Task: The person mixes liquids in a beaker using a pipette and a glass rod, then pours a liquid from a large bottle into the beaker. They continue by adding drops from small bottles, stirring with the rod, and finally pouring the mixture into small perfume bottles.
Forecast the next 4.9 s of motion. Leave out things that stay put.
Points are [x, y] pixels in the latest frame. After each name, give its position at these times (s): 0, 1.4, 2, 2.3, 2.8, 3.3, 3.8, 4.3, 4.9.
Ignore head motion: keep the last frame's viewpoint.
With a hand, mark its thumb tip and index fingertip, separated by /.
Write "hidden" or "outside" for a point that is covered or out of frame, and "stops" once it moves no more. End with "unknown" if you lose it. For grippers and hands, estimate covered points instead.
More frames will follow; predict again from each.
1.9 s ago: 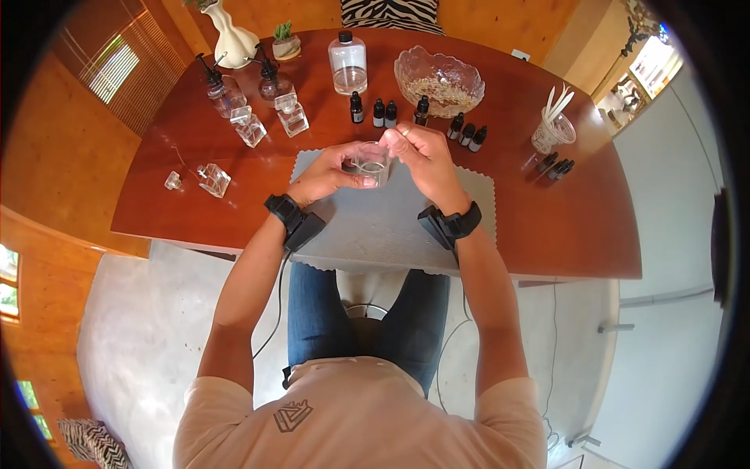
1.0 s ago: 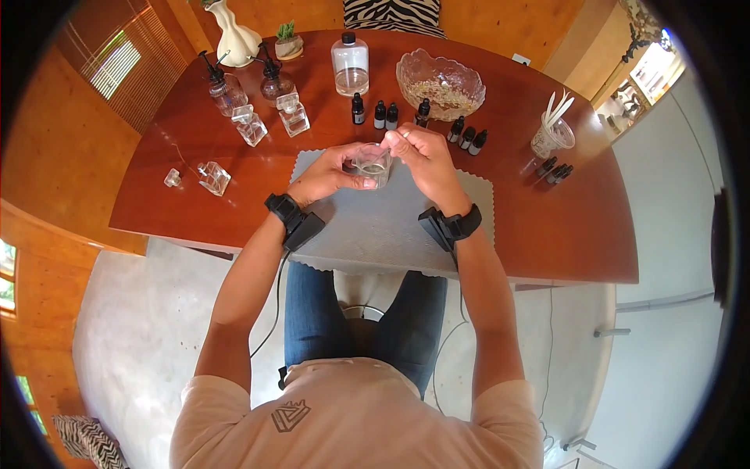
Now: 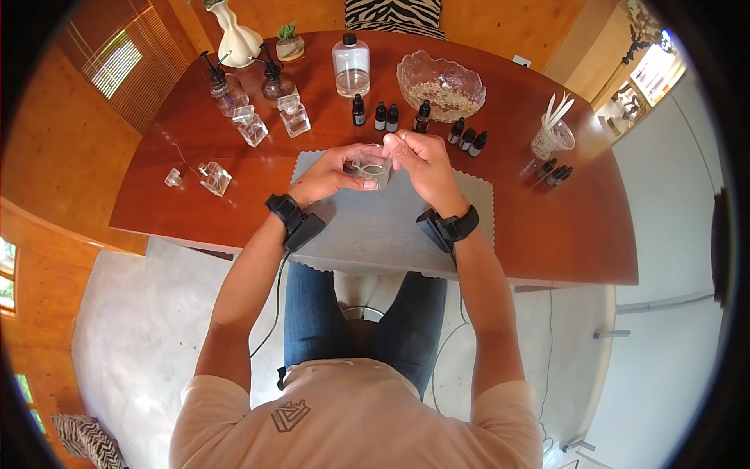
left hand: [375, 188]/[385, 152] [374, 188]/[384, 152] [374, 190]/[386, 154] [359, 172]/[363, 125] unknown

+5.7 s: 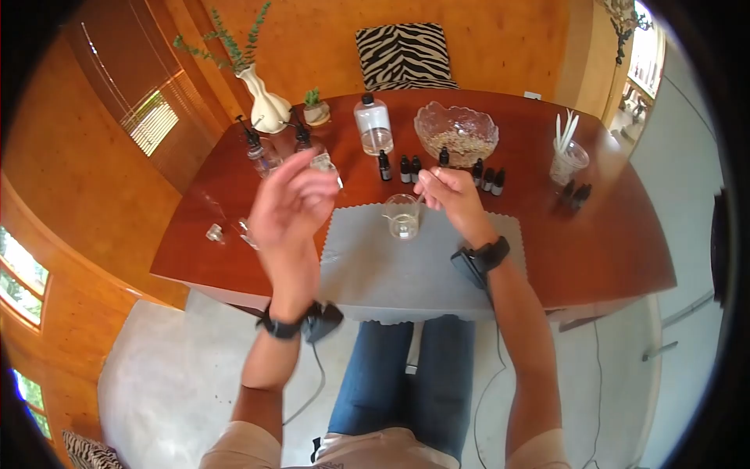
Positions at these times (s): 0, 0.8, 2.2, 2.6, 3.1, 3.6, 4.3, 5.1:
thin glass stirring rod: [420, 195] [410, 198] [407, 192] [408, 194] [407, 195] [412, 191] [402, 190] [407, 197]
left hand: [325, 201]/[302, 150] [400, 237]/[415, 208] stops
right hand: [420, 177]/[419, 193] [406, 190]/[414, 204] [402, 182]/[414, 198] [405, 184]/[411, 201] [404, 184]/[412, 201] [405, 179]/[422, 199] [397, 180]/[412, 197] [399, 193]/[407, 207]

